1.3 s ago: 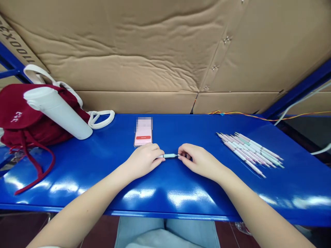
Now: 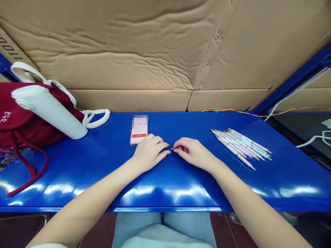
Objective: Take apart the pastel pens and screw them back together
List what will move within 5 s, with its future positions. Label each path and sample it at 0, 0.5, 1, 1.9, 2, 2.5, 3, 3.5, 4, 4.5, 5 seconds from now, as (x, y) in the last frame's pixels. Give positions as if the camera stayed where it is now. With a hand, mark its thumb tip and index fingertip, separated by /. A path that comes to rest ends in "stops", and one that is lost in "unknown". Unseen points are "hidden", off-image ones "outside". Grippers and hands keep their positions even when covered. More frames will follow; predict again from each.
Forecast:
pastel blue pen: (165, 147) (165, 146) (158, 148) (162, 144) (162, 144) (161, 146) (162, 146) (159, 143) (162, 147) stops
left hand: (169, 151)/(167, 145) (168, 152)/(166, 151) (158, 149)/(156, 144) (155, 146)/(157, 145) (155, 146)/(157, 145) (156, 148)/(157, 146) (157, 148)/(159, 147) (155, 146)/(156, 144) (157, 149)/(159, 148) (157, 150)/(164, 145) (158, 150)/(163, 146)
right hand: (176, 149)/(174, 150) (180, 150)/(177, 151) (168, 160)/(167, 155) (179, 144)/(178, 146) (179, 144)/(178, 147) (177, 145)/(177, 147) (175, 146)/(173, 146) (178, 147)/(177, 147) (175, 148)/(174, 148) stops

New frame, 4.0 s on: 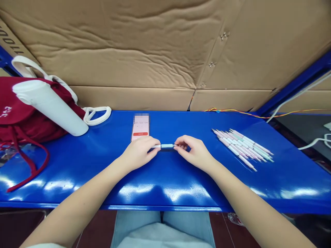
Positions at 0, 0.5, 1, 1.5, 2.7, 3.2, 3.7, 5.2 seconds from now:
pastel blue pen: (164, 146) (166, 146) (165, 147) (165, 148) (170, 139) (175, 121) (168, 121) (168, 121)
pastel pink pen: hidden hidden hidden hidden hidden hidden (175, 147) (167, 149)
small metal pen tip: (175, 146) (175, 146) (174, 147) (176, 147) (180, 138) hidden hidden hidden
left hand: (158, 148)/(160, 147) (159, 149)/(165, 144) (160, 149)/(165, 146) (160, 149)/(164, 146) (166, 141)/(166, 138) (175, 125)/(174, 116) (168, 152)/(170, 149) (164, 152)/(165, 150)
right hand: (177, 147)/(176, 147) (175, 146)/(174, 148) (176, 146)/(174, 150) (174, 149)/(173, 146) (183, 140)/(182, 139) (219, 140)/(224, 141) (179, 144)/(180, 144) (175, 149)/(175, 152)

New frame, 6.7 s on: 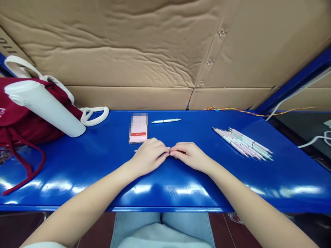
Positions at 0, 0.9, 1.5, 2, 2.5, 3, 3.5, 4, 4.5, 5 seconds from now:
pastel pink pen: (164, 151) (162, 149) (164, 145) (165, 147) (163, 144) (164, 146) stops
small metal pen tip: (170, 151) (175, 153) (178, 154) (178, 154) (178, 152) (177, 146) stops
left hand: (169, 154)/(168, 154) (157, 150)/(157, 149) (159, 148)/(159, 147) (160, 149)/(161, 148) (158, 147)/(160, 146) (159, 148)/(161, 148) (160, 149)/(162, 148) (160, 149)/(164, 147) stops
right hand: (171, 152)/(168, 156) (172, 153)/(171, 155) (183, 145)/(181, 146) (180, 147)/(177, 149) (180, 153)/(179, 153) (178, 148)/(177, 147) (175, 146)/(174, 149) (176, 149)/(176, 147) (176, 146)/(175, 151) (177, 147)/(175, 148)

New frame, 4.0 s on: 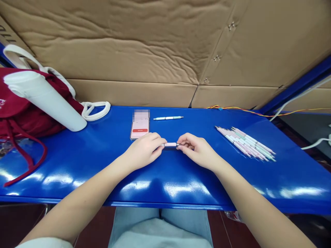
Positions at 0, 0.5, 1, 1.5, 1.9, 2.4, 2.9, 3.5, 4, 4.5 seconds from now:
pastel pink pen: (168, 145) (168, 145) (169, 144) (168, 145) (174, 129) (169, 122) stops
pastel pink pen: hidden hidden hidden hidden hidden hidden (161, 190) (165, 152) (171, 146) (169, 146)
small metal pen tip: (178, 145) (178, 145) (178, 144) (178, 145) (183, 128) hidden hidden hidden hidden hidden
left hand: (163, 146)/(167, 144) (163, 146)/(167, 144) (163, 146)/(167, 144) (163, 146)/(167, 145) (171, 131)/(172, 131) (173, 137)/(172, 132) (173, 153)/(171, 149) (171, 157)/(167, 153) (166, 148)/(165, 145) (164, 147)/(161, 145)
right hand: (179, 146)/(178, 145) (179, 144)/(177, 149) (179, 145)/(178, 146) (179, 146)/(178, 146) (208, 127)/(211, 125) (220, 130)/(220, 129) (177, 152)/(175, 152) (169, 154)/(170, 155) (179, 147)/(177, 150) (178, 145)/(177, 147)

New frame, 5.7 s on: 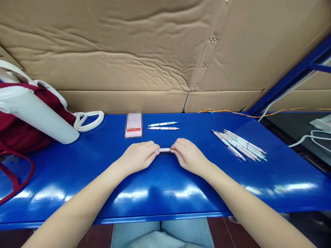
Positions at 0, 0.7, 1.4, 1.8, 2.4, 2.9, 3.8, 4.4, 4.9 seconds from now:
pastel pink pen: (163, 149) (163, 150) (163, 150) (162, 150) (158, 148) (158, 150) (133, 151) (150, 150) (157, 146)
left hand: (157, 152)/(158, 152) (158, 152)/(159, 151) (158, 152)/(159, 151) (158, 152)/(158, 152) (156, 150)/(156, 147) (163, 153)/(163, 147) (162, 150)/(162, 151) (151, 151)/(152, 146) (154, 148)/(155, 147)

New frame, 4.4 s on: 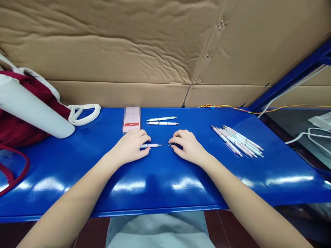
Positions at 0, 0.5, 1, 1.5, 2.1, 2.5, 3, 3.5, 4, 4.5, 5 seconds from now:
pastel pink pen: (148, 145) (156, 142) (156, 143) (159, 145) (157, 143) (158, 144) (161, 145) (161, 146) (160, 145) (161, 146) (164, 143)
left hand: (150, 147)/(151, 142) (153, 144)/(154, 143) (153, 145)/(155, 144) (156, 147)/(158, 145) (154, 145)/(157, 143) (155, 146)/(159, 143) (156, 146)/(160, 144) (156, 148)/(160, 146) (156, 148)/(158, 145) (157, 148)/(159, 147) (159, 145)/(161, 144)

